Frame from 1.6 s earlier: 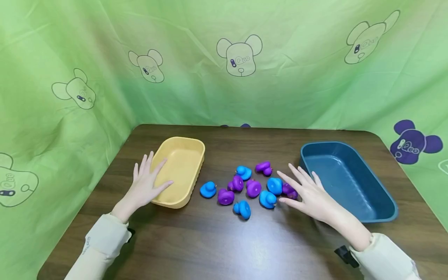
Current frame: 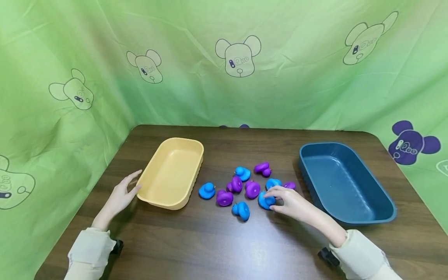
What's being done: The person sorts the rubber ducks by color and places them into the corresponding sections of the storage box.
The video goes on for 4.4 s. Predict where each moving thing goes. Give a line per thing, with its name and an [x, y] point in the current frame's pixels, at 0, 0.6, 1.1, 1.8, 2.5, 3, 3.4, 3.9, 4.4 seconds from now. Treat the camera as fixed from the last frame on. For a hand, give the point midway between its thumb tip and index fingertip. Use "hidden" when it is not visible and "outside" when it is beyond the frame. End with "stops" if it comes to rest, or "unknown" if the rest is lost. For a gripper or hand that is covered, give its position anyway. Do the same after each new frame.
blue rubber duck: [266, 200] [265, 201] [262, 198] [245, 190] [220, 188] [204, 186] [194, 183] [182, 183] [180, 183]
right hand: [279, 202] [278, 203] [274, 200] [257, 191] [233, 189] [217, 186] [206, 183] [195, 182] [192, 182]

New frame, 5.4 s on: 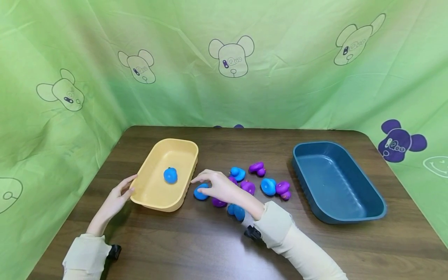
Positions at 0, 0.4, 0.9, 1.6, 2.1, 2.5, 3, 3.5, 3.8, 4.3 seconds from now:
right hand: [207, 186] [221, 186] [241, 184] [262, 183] [273, 183] [276, 183] stops

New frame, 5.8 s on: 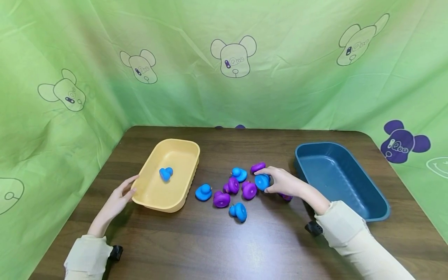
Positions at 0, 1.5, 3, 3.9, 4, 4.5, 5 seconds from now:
blue rubber duck: [262, 181] [238, 175] [203, 179] [184, 184] [182, 185] [175, 190] [170, 194]
right hand: [272, 182] [247, 176] [212, 180] [192, 184] [190, 185] [183, 190] [180, 193]

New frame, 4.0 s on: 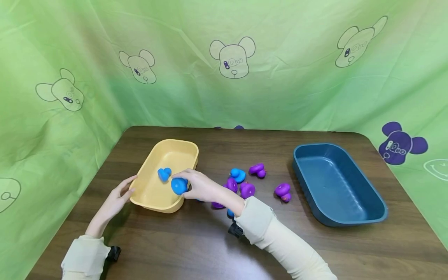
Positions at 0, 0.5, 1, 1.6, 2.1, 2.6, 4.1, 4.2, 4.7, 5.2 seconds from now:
blue rubber duck: [180, 185] [173, 190] [169, 194] [175, 196] stops
right hand: [188, 186] [181, 191] [178, 194] [188, 195] [201, 193] [213, 195] [238, 208] [239, 209] [241, 212] [243, 213]

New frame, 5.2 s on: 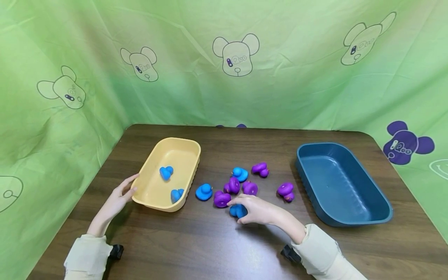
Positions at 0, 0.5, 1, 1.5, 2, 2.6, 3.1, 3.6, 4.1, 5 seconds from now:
blue rubber duck: [239, 211] [239, 212] [239, 208] [234, 199] [226, 194] [215, 187] [208, 184] [200, 181] [192, 179] [182, 177]
right hand: [245, 213] [247, 215] [246, 210] [241, 201] [233, 196] [223, 190] [216, 185] [207, 183] [199, 181] [188, 179]

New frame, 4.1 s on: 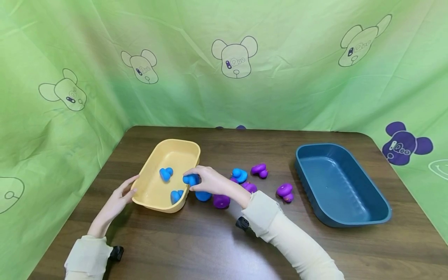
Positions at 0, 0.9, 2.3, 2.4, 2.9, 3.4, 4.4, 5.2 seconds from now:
blue rubber duck: [191, 180] [181, 178] stops
right hand: [199, 182] [188, 180] [191, 176] [192, 176] [198, 179] [206, 182] [213, 187] [214, 190]

